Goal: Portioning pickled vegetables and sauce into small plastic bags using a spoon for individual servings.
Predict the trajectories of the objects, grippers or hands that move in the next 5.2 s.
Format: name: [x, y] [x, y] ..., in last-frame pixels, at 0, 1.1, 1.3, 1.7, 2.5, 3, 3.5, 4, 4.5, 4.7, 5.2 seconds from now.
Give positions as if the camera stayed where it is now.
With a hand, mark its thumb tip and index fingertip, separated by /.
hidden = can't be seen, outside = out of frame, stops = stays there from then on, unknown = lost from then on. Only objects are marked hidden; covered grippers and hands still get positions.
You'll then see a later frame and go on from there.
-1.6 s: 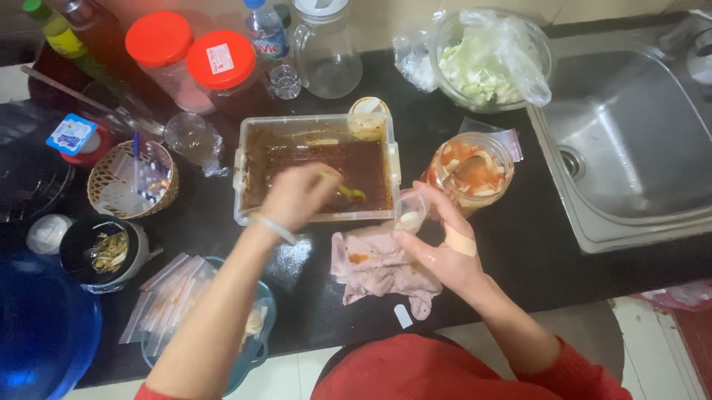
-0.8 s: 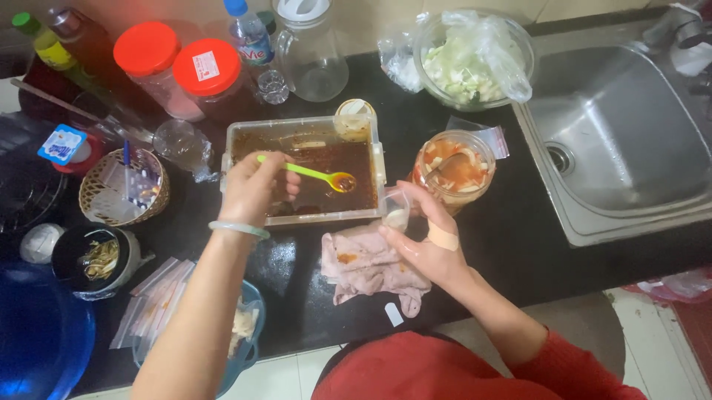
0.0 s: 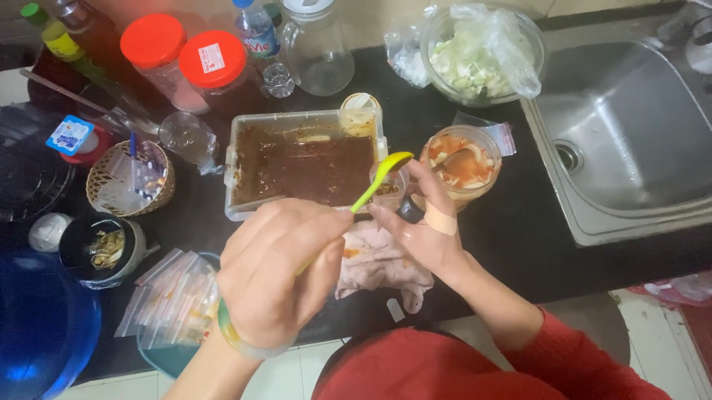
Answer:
green plastic spoon: [365, 196] [317, 204] stops
small clear zip bag: [388, 189] [388, 207] [383, 211] [375, 235] [199, 328] [191, 325] hidden hidden hidden hidden hidden
small clear zip bag: hidden hidden hidden hidden hidden hidden hidden [495, 139] [499, 242] [496, 274] [458, 271]
stained pink cloth: [380, 263] [380, 263] [380, 263] [380, 263] [380, 263] [370, 262] [390, 257] [403, 246] [446, 255] stops
left hand: [334, 246]/[341, 223] [377, 234]/[366, 197] [396, 229]/[371, 199] [370, 230]/[359, 228] [171, 342]/[176, 329] [289, 281]/[289, 265] [390, 240]/[395, 237] [393, 258]/[396, 241] [537, 286]/[511, 250] [514, 282]/[502, 267] [444, 285]/[444, 282]
right hand: [373, 206]/[393, 166] [375, 230]/[393, 174] [375, 235]/[391, 179] [385, 216]/[379, 212] [237, 317]/[215, 278] [405, 266]/[410, 244] [505, 186]/[507, 189] [524, 140]/[513, 138] [503, 248]/[505, 248] [496, 272]/[493, 282] [450, 284]/[467, 301]

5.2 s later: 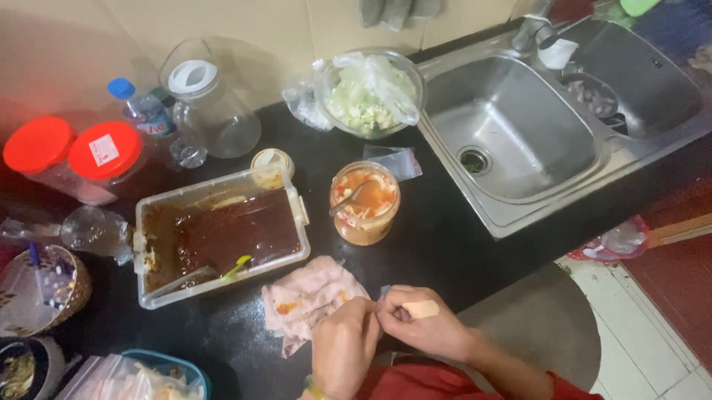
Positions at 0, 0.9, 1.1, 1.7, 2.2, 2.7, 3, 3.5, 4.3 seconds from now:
metal spoon: [348, 199] [348, 199] [348, 199] [348, 199] [364, 181] [341, 192] [341, 195] [342, 192] [323, 179]
small clear zip bag: [384, 298] [353, 287] [363, 273] [383, 289] [447, 276] [440, 273] [444, 263] [445, 261] [439, 222]
left hand: [375, 315]/[375, 312] [332, 280]/[334, 276] [337, 289]/[339, 294] [329, 252]/[330, 251] [369, 176]/[370, 170] [336, 174]/[327, 179] [327, 172]/[336, 185] [318, 182]/[330, 183] [289, 172]/[304, 175]
right hand: [378, 313]/[396, 326] [379, 296]/[376, 300] [400, 273]/[405, 275] [393, 311]/[367, 280] [468, 259]/[420, 243] [462, 249]/[424, 236] [465, 246]/[430, 227] [465, 249]/[434, 227] [438, 225]/[425, 190]

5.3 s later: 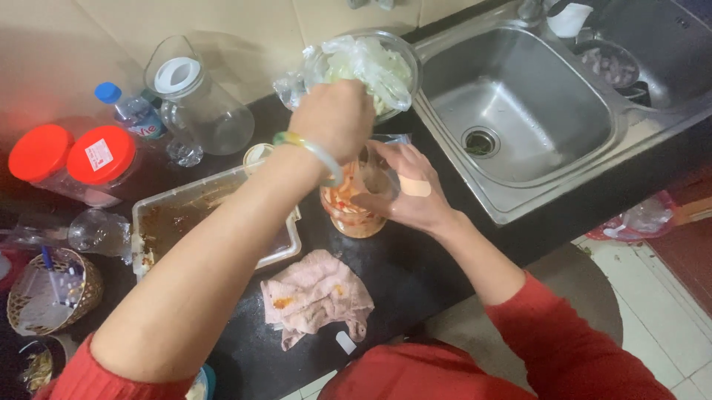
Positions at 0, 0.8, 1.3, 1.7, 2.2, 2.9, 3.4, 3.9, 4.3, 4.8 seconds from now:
green plastic spoon: hidden hidden hidden hidden hidden [226, 252] [190, 246] [180, 249] [180, 243] [79, 271]
metal spoon: [365, 152] [364, 145] [364, 160] [360, 151] [322, 176] [321, 168] stops
small clear zip bag: [379, 178] [382, 179] [381, 177] [384, 171] [420, 201] [347, 265] [311, 272] [286, 257] [280, 243] [237, 238]
left hand: [370, 109]/[364, 114] [348, 89]/[333, 112] [353, 124]/[339, 150] [353, 119]/[343, 125] [319, 177]/[307, 156] [232, 243]/[236, 239] [173, 224]/[193, 229] [158, 238]/[178, 236] [134, 244]/[155, 241] [21, 291]/[56, 270]
right hand: [353, 201]/[366, 148] [366, 197]/[377, 153] [361, 201]/[372, 150] [366, 197]/[377, 141] [468, 178]/[405, 142] [368, 265]/[337, 214] [308, 288]/[307, 234] [282, 280]/[277, 229] [274, 266]/[268, 217] [229, 263]/[231, 205]

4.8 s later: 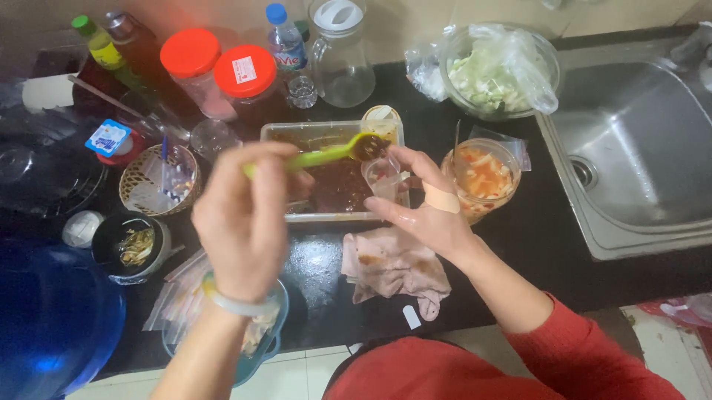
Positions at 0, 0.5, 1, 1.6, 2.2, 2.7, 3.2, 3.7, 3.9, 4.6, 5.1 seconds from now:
green plastic spoon: [320, 157] [330, 171] [347, 203] hidden hidden [344, 209] stops
small clear zip bag: [385, 181] [385, 184] [408, 189] [407, 189] [413, 220] [434, 238] [457, 233] [459, 237] [452, 245] [431, 238] [433, 234]
left hand: [267, 158]/[287, 151] [281, 171]/[300, 166] [343, 208]/[342, 207] [382, 230]/[374, 190] [396, 242]/[395, 185] [397, 254]/[404, 239] [412, 267]/[412, 269] [394, 263]/[395, 256] [390, 261]/[396, 253] [422, 266]/[424, 258] [423, 259]/[426, 253]
right hand: [373, 202]/[387, 149] [374, 202]/[389, 148] [395, 213]/[412, 159] [392, 216]/[408, 156] [416, 257]/[410, 194] [464, 241]/[433, 185] [497, 236]/[462, 182] [487, 241]/[470, 193] [472, 248]/[458, 205] [433, 265]/[429, 218] [432, 256]/[428, 213]

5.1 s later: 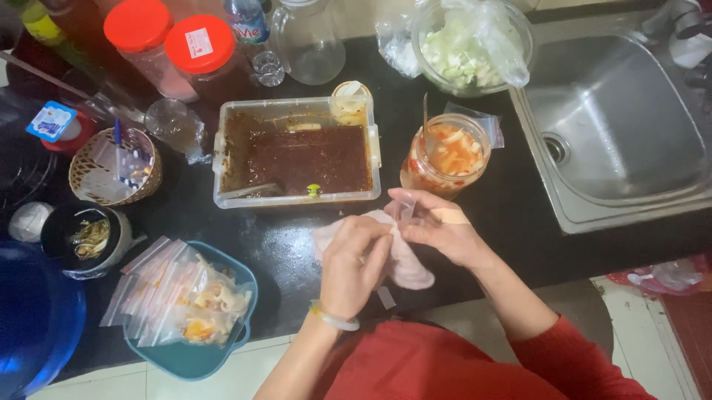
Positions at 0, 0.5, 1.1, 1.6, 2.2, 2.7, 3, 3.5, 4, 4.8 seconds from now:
small clear zip bag: [405, 213] [405, 241] [378, 213] [333, 229] [203, 296] [194, 296] [194, 296] hidden hidden hidden
small clear zip bag: hidden hidden hidden hidden hidden hidden hidden [474, 131] [511, 193] [464, 233]
stained pink cloth: [375, 244] [367, 258] [367, 258] [367, 258] [367, 258] [357, 246] [361, 238] [379, 228] [383, 233] [383, 233]
left hand: [390, 238]/[392, 232] [393, 221]/[391, 208] [364, 196]/[361, 193] [305, 230]/[303, 229] [156, 317]/[156, 306] [298, 253]/[305, 241] [383, 251]/[381, 248] [394, 249]/[394, 224] [507, 236]/[497, 217] [438, 231]/[436, 234]
right hand: [401, 235]/[397, 191] [426, 233]/[387, 173] [393, 192]/[391, 183] [323, 224]/[321, 211] [229, 266]/[211, 238] [390, 246]/[395, 231] [399, 251]/[398, 253] [497, 133]/[507, 125] [516, 199]/[519, 205] [451, 257]/[457, 266]

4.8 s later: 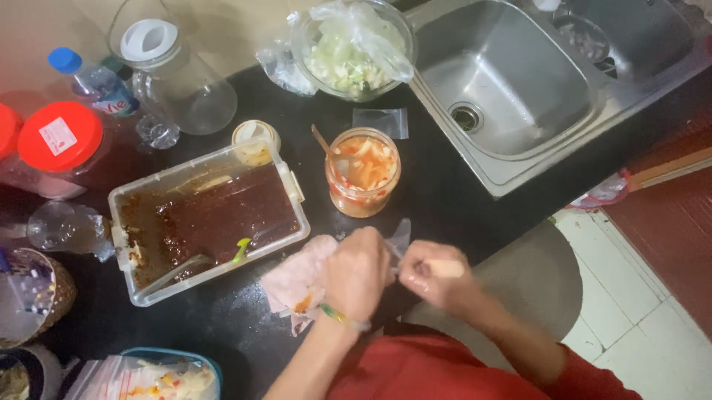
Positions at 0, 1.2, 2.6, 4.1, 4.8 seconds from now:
metal spoon: [326, 146] [326, 146] [351, 149] [308, 156] [329, 141]
small clear zip bag: [398, 242] [409, 271] [439, 229] [422, 175] [407, 164]
left hand: [375, 248]/[374, 252] [396, 287]/[390, 295] [345, 149]/[349, 150] [281, 153]/[300, 151] [293, 125]/[319, 128]
right hand: [394, 270]/[401, 277] [413, 299]/[379, 247] [438, 239]/[431, 195] [408, 198]/[415, 146] [393, 190]/[403, 139]

